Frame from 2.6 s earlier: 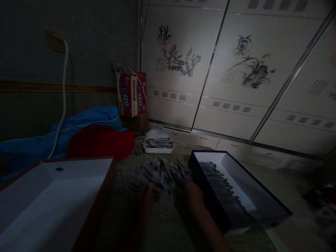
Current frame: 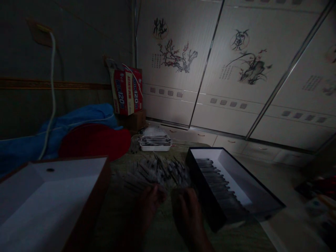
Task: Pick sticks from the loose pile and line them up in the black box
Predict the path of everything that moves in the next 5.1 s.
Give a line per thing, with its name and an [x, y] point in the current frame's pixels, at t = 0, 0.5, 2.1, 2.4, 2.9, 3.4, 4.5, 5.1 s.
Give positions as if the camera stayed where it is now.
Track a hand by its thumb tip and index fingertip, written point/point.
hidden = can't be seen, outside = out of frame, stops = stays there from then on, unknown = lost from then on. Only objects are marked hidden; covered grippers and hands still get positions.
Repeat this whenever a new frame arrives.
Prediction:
translucent pen-like stick: [156, 187] [164, 194] [166, 195] [166, 195] [166, 196] [167, 195] [170, 197] [183, 190]
left hand: [160, 186]/[159, 188] [165, 190]/[165, 192] [168, 194]/[168, 194] [167, 192]/[167, 193] [168, 193]/[168, 194] [168, 193]/[167, 194] [172, 197]/[171, 201] [161, 188]/[165, 187]
right hand: [181, 196]/[178, 197] [175, 203]/[175, 200] unknown

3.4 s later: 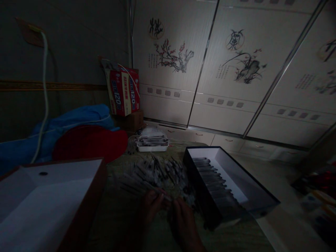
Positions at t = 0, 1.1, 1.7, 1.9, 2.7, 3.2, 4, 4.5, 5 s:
translucent pen-like stick: [163, 196] [167, 197] [180, 190] [180, 189] [163, 201] [162, 201] [164, 195] [221, 169] [214, 171]
left hand: [164, 194]/[164, 195] [169, 198]/[168, 202] [158, 189]/[162, 188] [158, 187]/[163, 184] [149, 184]/[152, 184] [154, 186]/[156, 188] [153, 184]/[156, 182] [148, 187]/[151, 184] [145, 186]/[148, 183]
right hand: [170, 209]/[170, 206] [170, 207]/[168, 196] [181, 198]/[178, 194] [180, 198]/[178, 193] [169, 208]/[165, 214] [167, 212]/[165, 218] [173, 203]/[169, 212] [226, 171]/[223, 170] [220, 174]/[214, 175]

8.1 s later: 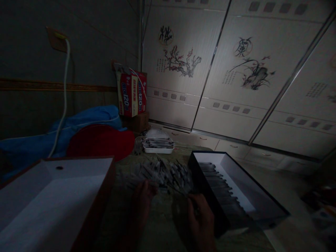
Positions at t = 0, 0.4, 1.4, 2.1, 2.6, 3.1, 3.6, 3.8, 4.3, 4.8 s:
translucent pen-like stick: [153, 186] [152, 185] [155, 187] [156, 186] [157, 187] [165, 192] [167, 193] [167, 193] [168, 195] [168, 197]
left hand: [149, 181]/[150, 183] [149, 182]/[149, 183] [152, 185]/[152, 184] [156, 184]/[155, 184] [159, 185]/[157, 186] [166, 188]/[164, 190] [167, 189]/[165, 190] [167, 190]/[166, 190] [168, 190]/[166, 192] [169, 192]/[168, 193]
right hand: [190, 203]/[186, 199] [186, 206]/[183, 204] [195, 199]/[191, 198] [174, 197]/[169, 194] [175, 197]/[174, 200] [177, 202]/[176, 203] [177, 202]/[175, 200] [178, 199]/[174, 203] [178, 203]/[173, 204] [177, 205]/[173, 208]

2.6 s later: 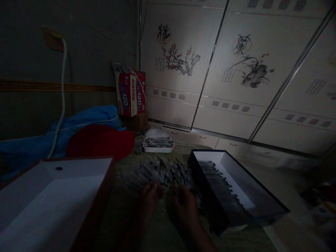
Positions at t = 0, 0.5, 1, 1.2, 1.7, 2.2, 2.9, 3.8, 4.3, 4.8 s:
translucent pen-like stick: [156, 186] [165, 191] [166, 192] [167, 192] [167, 193] [168, 195] [168, 195] [169, 196] [173, 195] [182, 191]
left hand: [159, 184]/[157, 185] [165, 187]/[164, 189] [166, 188]/[165, 189] [166, 189]/[165, 189] [167, 189]/[166, 190] [169, 191]/[168, 192] [167, 189]/[166, 191] [168, 190]/[167, 192] [171, 196]/[172, 196] [160, 181]/[165, 179]
right hand: [175, 195]/[173, 199] [176, 200]/[176, 202] [176, 201]/[174, 199] [177, 198]/[174, 202] [177, 201]/[173, 203] [177, 203]/[173, 206] [177, 203]/[173, 206] [178, 202]/[173, 207] [174, 206]/[173, 192] [182, 201]/[179, 194]

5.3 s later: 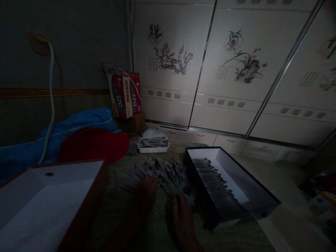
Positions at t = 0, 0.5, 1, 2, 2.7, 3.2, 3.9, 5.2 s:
translucent pen-like stick: [175, 190] [170, 194] [158, 198] [157, 195] [158, 198] [199, 169] [202, 161] hidden
left hand: [155, 184]/[158, 185] [152, 181]/[151, 179] [146, 181]/[148, 180] [152, 183]/[154, 183] [153, 184]/[156, 186] [149, 187]/[151, 183] [150, 186]/[153, 184] [151, 186]/[154, 187]
right hand: [175, 203]/[173, 195] [173, 205]/[171, 198] [164, 209]/[162, 215] [162, 208]/[160, 215] unknown

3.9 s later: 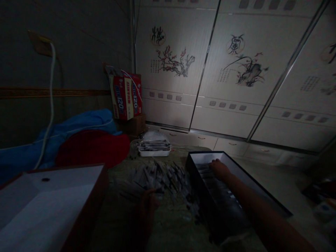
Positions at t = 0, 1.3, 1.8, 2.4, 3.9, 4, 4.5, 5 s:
translucent pen-like stick: [153, 191] [153, 194] [161, 205] [148, 194] [153, 194] [153, 193] [153, 195] [161, 201]
left hand: [153, 194]/[156, 191] [154, 194]/[156, 194] [162, 195]/[162, 200] [147, 190]/[148, 192] [152, 194]/[150, 192] [152, 193]/[150, 192] [154, 193]/[153, 193] [161, 197]/[161, 196]
right hand: [208, 170]/[208, 165] [179, 205]/[178, 209] [172, 206]/[171, 213] [181, 203]/[179, 206] [189, 210]/[186, 210] [180, 208]/[178, 212] [168, 199]/[165, 197] [176, 208]/[173, 205]

